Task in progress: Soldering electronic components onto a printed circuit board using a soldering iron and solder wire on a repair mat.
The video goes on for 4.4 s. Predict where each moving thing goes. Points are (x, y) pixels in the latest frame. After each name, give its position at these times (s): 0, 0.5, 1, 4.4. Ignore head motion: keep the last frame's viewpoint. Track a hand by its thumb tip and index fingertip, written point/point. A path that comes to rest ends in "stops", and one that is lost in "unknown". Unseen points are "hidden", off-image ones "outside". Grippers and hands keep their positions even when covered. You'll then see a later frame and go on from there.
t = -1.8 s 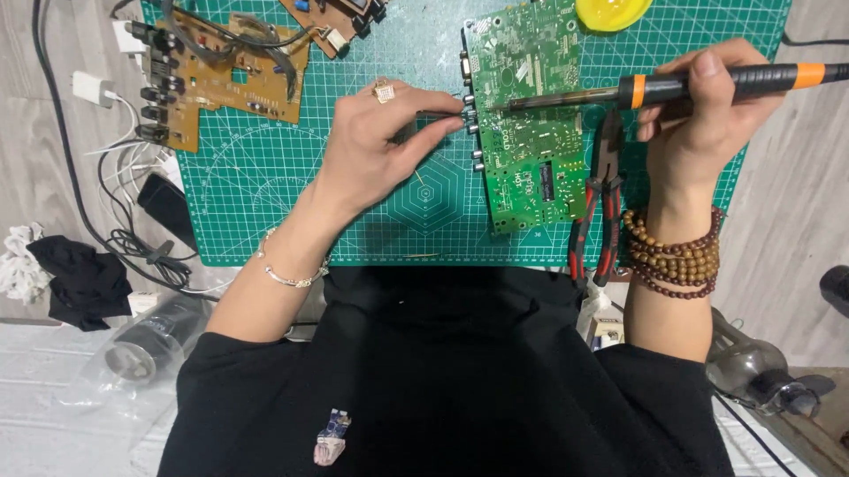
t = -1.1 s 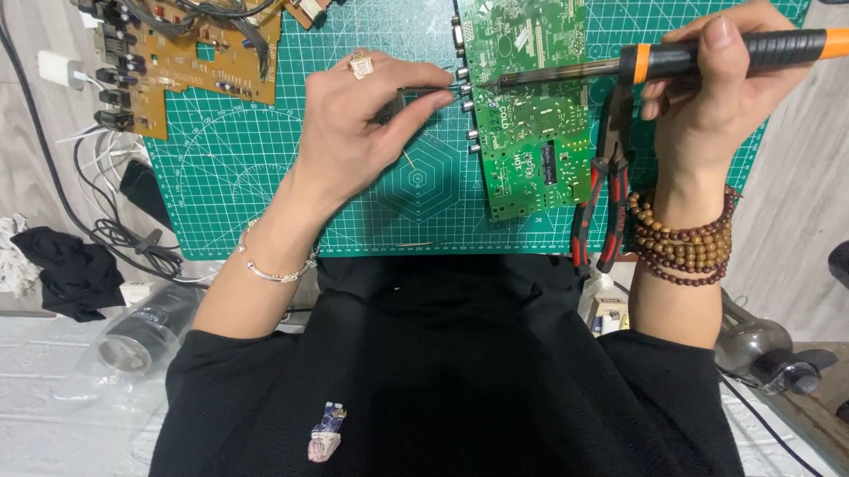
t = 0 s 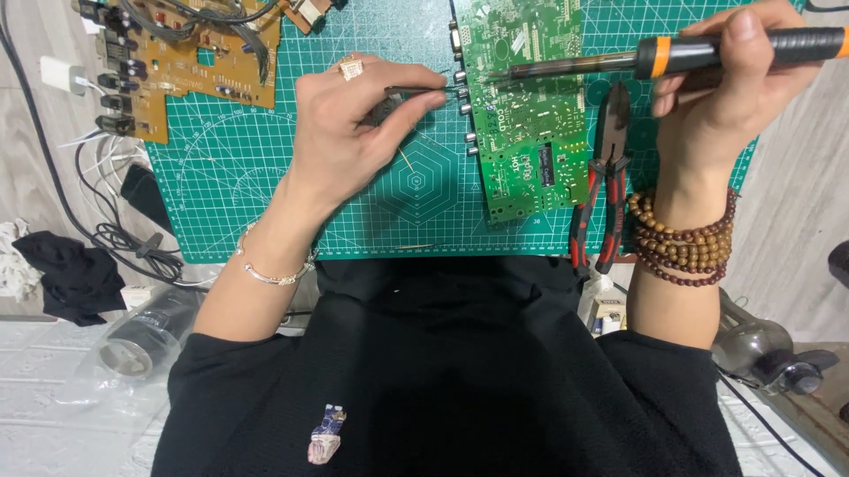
black and orange soldering iron: (661, 57) (708, 95) (675, 90) (668, 92)
thin black tweezers: (411, 90) (451, 126) (455, 124) (462, 129)
left hand: (441, 100)/(437, 83) (477, 139)/(475, 119) (483, 139)/(482, 120) (485, 138)/(487, 125)
right hand: (750, 23)/(716, 32) (817, 48)/(761, 63) (774, 42)/(755, 49) (738, 57)/(740, 43)

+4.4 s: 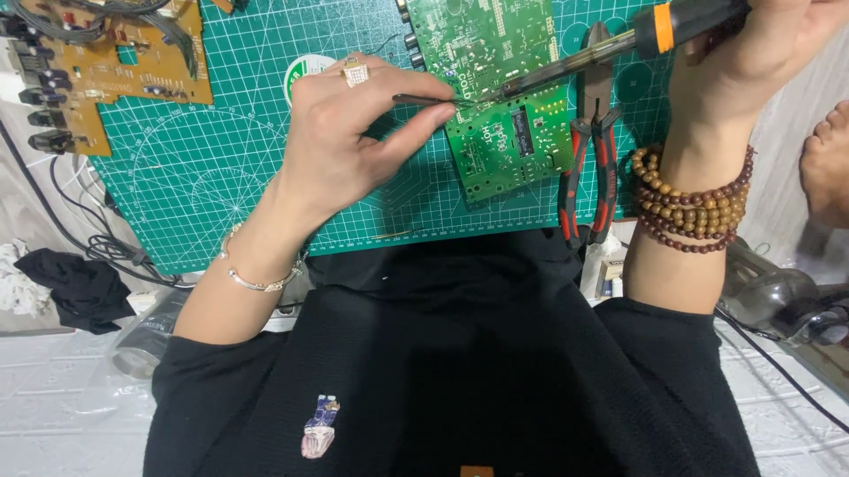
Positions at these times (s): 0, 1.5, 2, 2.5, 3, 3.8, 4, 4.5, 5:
black and orange soldering iron: (663, 28) (646, 32) stops

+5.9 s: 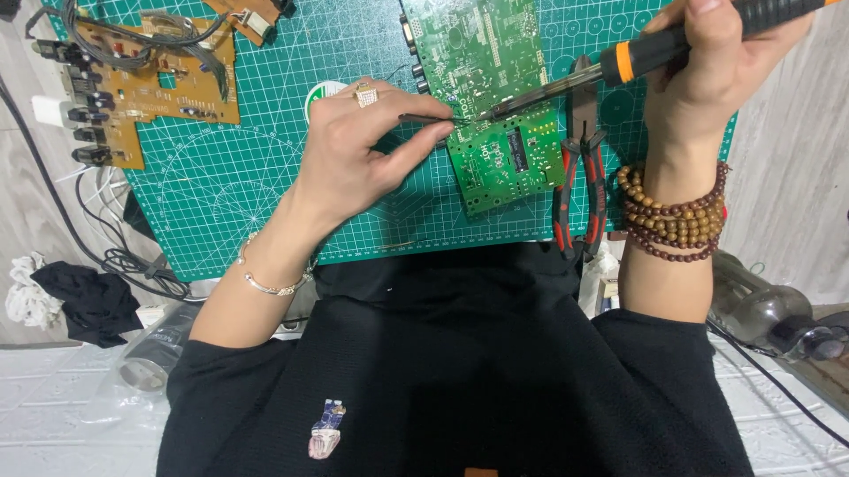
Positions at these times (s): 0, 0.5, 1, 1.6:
right hand: outside outside outside outside/(681, 21)

